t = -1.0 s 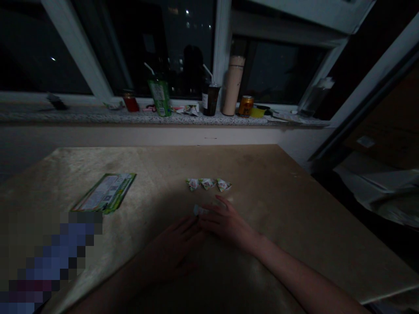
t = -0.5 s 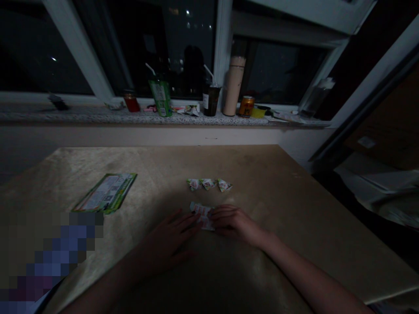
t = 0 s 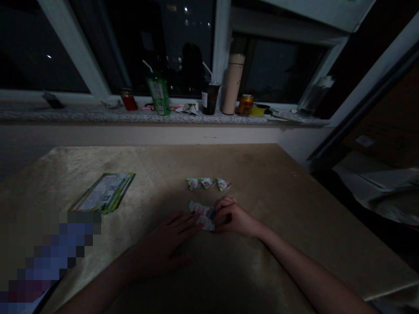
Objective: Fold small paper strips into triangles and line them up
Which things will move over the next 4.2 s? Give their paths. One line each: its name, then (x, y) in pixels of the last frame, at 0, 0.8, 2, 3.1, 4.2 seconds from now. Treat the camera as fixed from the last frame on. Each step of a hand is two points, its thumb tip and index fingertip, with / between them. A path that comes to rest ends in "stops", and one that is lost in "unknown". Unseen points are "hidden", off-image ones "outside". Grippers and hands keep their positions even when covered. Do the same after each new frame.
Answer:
left hand: (191, 259)/(204, 226) (193, 265)/(204, 223) (193, 258)/(205, 225) (200, 263)/(208, 226) (199, 261)/(209, 226)
right hand: (215, 235)/(213, 224) (208, 215)/(214, 215) (207, 213)/(215, 214) (206, 216)/(215, 212) (213, 242)/(205, 226)

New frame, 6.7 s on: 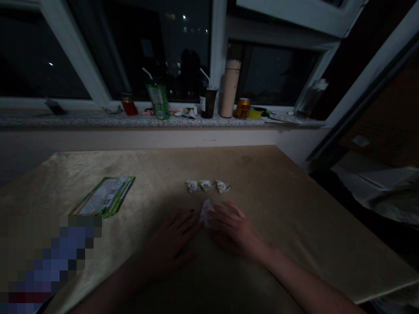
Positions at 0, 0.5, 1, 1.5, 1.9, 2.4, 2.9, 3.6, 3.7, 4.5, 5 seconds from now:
small white and green printed paper strip: (207, 213) (208, 218) (201, 223) (202, 223) (206, 226) stops
left hand: (196, 254)/(205, 224) (191, 247)/(201, 221) (197, 246)/(199, 215) (196, 238)/(203, 227) (190, 238)/(203, 232) (198, 234)/(205, 229) (202, 230)/(201, 223) (200, 227)/(200, 223) (200, 227)/(200, 223) (194, 225)/(205, 214) (193, 226)/(205, 215)
right hand: (218, 238)/(207, 226) (219, 239)/(208, 222) (216, 252)/(205, 238) (216, 241)/(205, 230) (217, 240)/(210, 230) (214, 230)/(211, 228) (215, 221)/(218, 225) (213, 224)/(218, 223) stops

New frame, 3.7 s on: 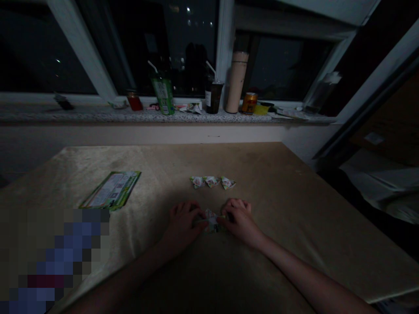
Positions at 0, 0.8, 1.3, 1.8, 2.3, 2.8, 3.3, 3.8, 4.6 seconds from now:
left hand: (205, 222)/(205, 218) (199, 219)/(209, 210) (198, 221)/(209, 210) (201, 227)/(215, 224) (198, 238)/(213, 227) (194, 243)/(209, 228) (194, 238)/(206, 229) (196, 245)/(207, 228) (192, 241)/(204, 229)
right hand: (218, 218)/(223, 218) (218, 220)/(220, 216) (219, 220)/(221, 218) (218, 217)/(222, 219) (218, 219)/(222, 218) (215, 223)/(222, 217) (215, 235)/(206, 227) (215, 237)/(206, 230) (225, 231)/(219, 229)

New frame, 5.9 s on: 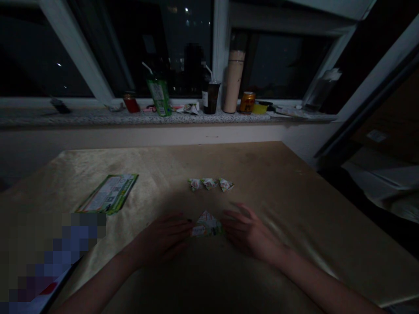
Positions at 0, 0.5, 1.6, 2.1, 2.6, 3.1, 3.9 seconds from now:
left hand: (184, 244)/(195, 236) (198, 231)/(203, 210) (187, 224)/(199, 219) (186, 241)/(205, 230) (197, 262)/(212, 231) (204, 279)/(216, 234) (208, 278)/(216, 232)
right hand: (228, 235)/(218, 233) (225, 234)/(219, 231) (213, 224)/(213, 223) (216, 231)/(214, 228) (216, 231)/(217, 228) (215, 226)/(216, 222) (217, 226)/(219, 221)

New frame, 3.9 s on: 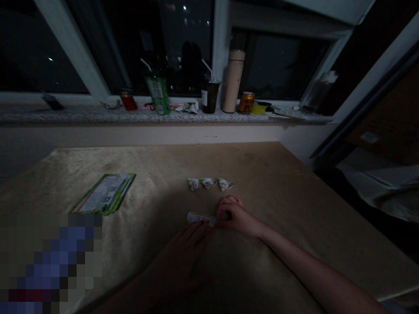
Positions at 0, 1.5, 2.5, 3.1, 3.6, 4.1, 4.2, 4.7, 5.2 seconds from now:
left hand: (208, 279)/(215, 232) (184, 230)/(197, 222) (193, 249)/(204, 233) (198, 245)/(206, 239) (192, 255)/(205, 243) (193, 260)/(205, 249) (192, 259)/(203, 249) (195, 257)/(204, 252) (194, 262)/(210, 248)
right hand: (216, 226)/(218, 221) (215, 216)/(213, 218) (207, 244)/(200, 235) (204, 239)/(204, 239) (203, 243)/(204, 238) (203, 241)/(202, 237) (203, 243)/(201, 237) (205, 240)/(201, 238) (203, 234)/(200, 224)

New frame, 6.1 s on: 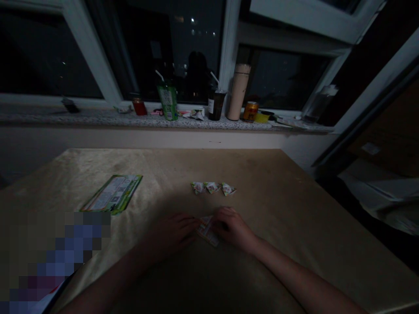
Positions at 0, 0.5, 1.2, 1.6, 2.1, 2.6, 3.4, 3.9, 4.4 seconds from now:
small white and green printed paper strip: (208, 230) (206, 228) (207, 222) (207, 221) (207, 220) (207, 221) (202, 218) stops
left hand: (195, 236)/(201, 227) (189, 234)/(195, 234) (195, 228)/(200, 227) (200, 228)/(202, 225) (200, 225)/(203, 223) (198, 221)/(206, 216) (201, 248)/(208, 232) (211, 271)/(206, 230) (212, 271)/(204, 230)
right hand: (212, 229)/(213, 227) (214, 241)/(216, 235) (216, 230)/(221, 229) (215, 228)/(217, 226) (215, 223)/(217, 222) (217, 220)/(217, 216) (206, 238)/(199, 229) stops

